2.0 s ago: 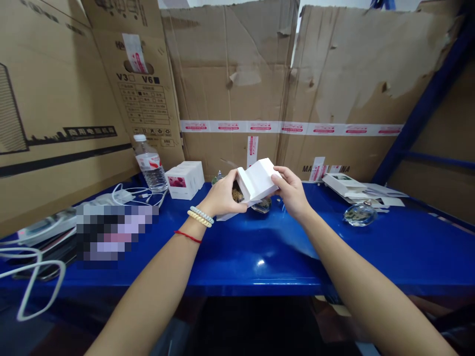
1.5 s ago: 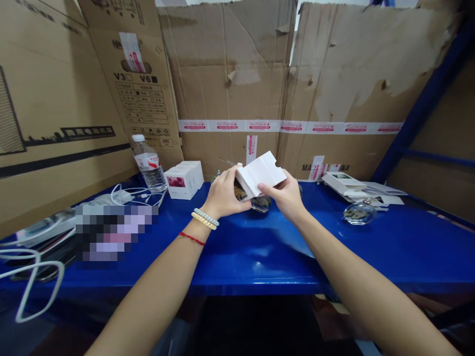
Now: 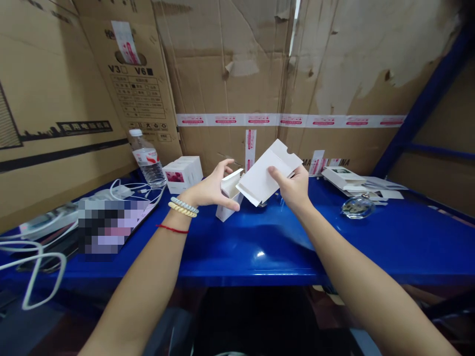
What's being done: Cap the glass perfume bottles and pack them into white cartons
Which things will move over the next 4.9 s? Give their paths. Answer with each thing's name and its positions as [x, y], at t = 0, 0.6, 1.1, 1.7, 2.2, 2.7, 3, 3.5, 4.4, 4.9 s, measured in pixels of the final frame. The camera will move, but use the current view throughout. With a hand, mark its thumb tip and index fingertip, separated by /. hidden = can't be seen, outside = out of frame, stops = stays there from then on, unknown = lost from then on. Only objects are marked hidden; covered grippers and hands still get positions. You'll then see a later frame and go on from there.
white carton with a yellow flower picture: [229, 197] [223, 190] [218, 188] [218, 188] [218, 188] [218, 188] [218, 188] [226, 177] [239, 179] [244, 185]
white notched cardboard insert: [269, 173] [265, 183] [265, 185] [258, 182] [260, 179] [260, 179] [266, 171] [286, 153] [274, 159] [271, 159]
left hand: [236, 205]/[234, 162] [218, 185]/[209, 158] [249, 178]/[243, 164] [247, 172]/[248, 163] [247, 170]/[249, 164] [253, 170]/[244, 164] [231, 165]/[214, 152] [245, 182]/[228, 169] [243, 195]/[228, 164] [249, 197]/[238, 162]
right hand: [269, 166]/[276, 160] [264, 175]/[269, 167] [262, 179]/[266, 169] [271, 173]/[268, 163] [272, 167]/[266, 160] [270, 168]/[263, 165] [271, 169]/[271, 161] [290, 156]/[292, 155] [278, 160]/[280, 160] [272, 164]/[280, 159]

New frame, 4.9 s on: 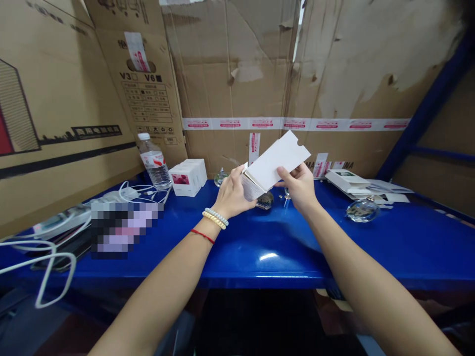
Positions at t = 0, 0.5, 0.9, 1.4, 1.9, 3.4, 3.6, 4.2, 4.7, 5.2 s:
white carton with a yellow flower picture: [250, 187] [253, 187] [253, 189] [253, 187] [254, 184] [246, 174] [246, 173] [252, 183] [255, 193] [259, 199]
white notched cardboard insert: [277, 161] [278, 162] [277, 163] [278, 161] [270, 164] [249, 178] [252, 174] [255, 172] [256, 171] [261, 179]
left hand: [254, 199]/[244, 164] [255, 200]/[247, 167] [255, 200]/[250, 168] [254, 197]/[249, 166] [258, 198]/[246, 164] [258, 189]/[235, 162] [258, 188]/[232, 162] [267, 197]/[236, 163] [255, 179]/[240, 161] [263, 190]/[243, 168]
right hand: [278, 167]/[285, 161] [278, 168]/[287, 162] [274, 171]/[284, 165] [275, 169]/[283, 163] [278, 169]/[276, 166] [261, 189]/[261, 187] [262, 188]/[263, 182] [268, 179]/[266, 168] [271, 176]/[268, 166] [275, 182]/[276, 174]

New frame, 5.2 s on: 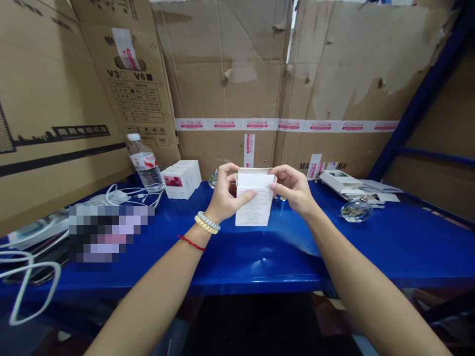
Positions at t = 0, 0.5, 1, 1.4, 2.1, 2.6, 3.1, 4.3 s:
white carton with a yellow flower picture: [253, 203] [240, 188] [225, 194] [229, 194] [235, 195] [234, 193] [234, 192] [241, 189]
white notched cardboard insert: [255, 182] [237, 168] [222, 177] hidden hidden hidden hidden hidden
round glass perfume bottle with gold cap: [260, 202] [260, 202] [258, 201] [258, 207] [257, 211] [257, 211] [257, 212] [270, 177]
left hand: [257, 193]/[236, 171] [241, 179]/[217, 158] [226, 182]/[216, 173] [235, 192]/[223, 165] [251, 200]/[228, 176] [246, 195]/[225, 174] [246, 196]/[226, 173] [249, 205]/[235, 173]
right hand: [269, 185]/[270, 177] [264, 184]/[266, 167] [259, 201]/[260, 191] [265, 205]/[256, 198] [262, 210]/[253, 198] [263, 209]/[253, 199] [266, 205]/[255, 197] [272, 174]/[276, 171]

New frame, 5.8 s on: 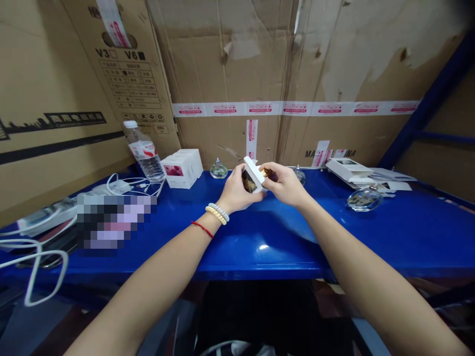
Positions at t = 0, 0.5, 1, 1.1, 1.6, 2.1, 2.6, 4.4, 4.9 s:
left hand: [263, 194]/[250, 167] [263, 198]/[249, 169] [266, 207]/[258, 169] [268, 206]/[261, 169] [270, 204]/[260, 169] [262, 199]/[250, 171] [260, 199]/[248, 172] [241, 212]/[249, 190] [254, 212]/[245, 178]
right hand: [262, 180]/[258, 175] [260, 180]/[258, 175] [264, 186]/[262, 182] [268, 188]/[264, 185] [271, 188]/[262, 188] [258, 179]/[255, 185] [247, 186]/[251, 186] [255, 189]/[250, 175] [261, 185]/[255, 173]

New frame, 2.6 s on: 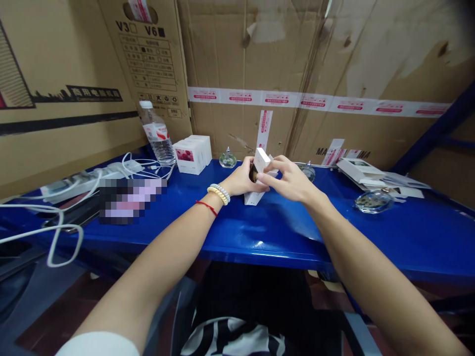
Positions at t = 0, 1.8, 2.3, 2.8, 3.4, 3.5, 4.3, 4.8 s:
left hand: [269, 190]/[259, 162] [248, 201]/[257, 181] [261, 203]/[254, 168] [264, 203]/[257, 164] [256, 203]/[260, 174] [252, 202]/[259, 181] [253, 198]/[258, 181] [250, 197]/[256, 171]
right hand: [259, 175]/[262, 176] [266, 179]/[261, 166] [271, 176]/[266, 164] [272, 174]/[268, 163] [270, 184]/[263, 166] stops

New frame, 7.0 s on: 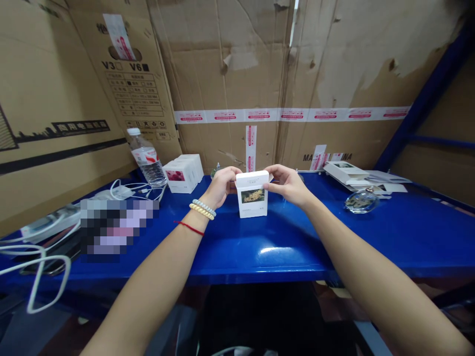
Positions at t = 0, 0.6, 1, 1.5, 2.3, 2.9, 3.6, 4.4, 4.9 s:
white carton with a yellow flower picture: [252, 196] [254, 196] [254, 196] [254, 197] [254, 198] [254, 200] [214, 187] [172, 185] [171, 184]
left hand: [238, 178]/[240, 176] [236, 179]/[239, 183] [248, 181]/[244, 180] [238, 178]/[240, 186] [249, 177]/[245, 181] [252, 188]/[245, 185] [213, 187]/[208, 176] [166, 183]/[164, 173] [170, 181]/[166, 168]
right hand: [262, 187]/[264, 176] [265, 177]/[265, 184] [272, 181]/[266, 179] [270, 177]/[266, 183] [262, 182]/[264, 176] [261, 188]/[263, 184] [257, 200]/[254, 182] [255, 205]/[252, 193] [254, 207]/[251, 197]

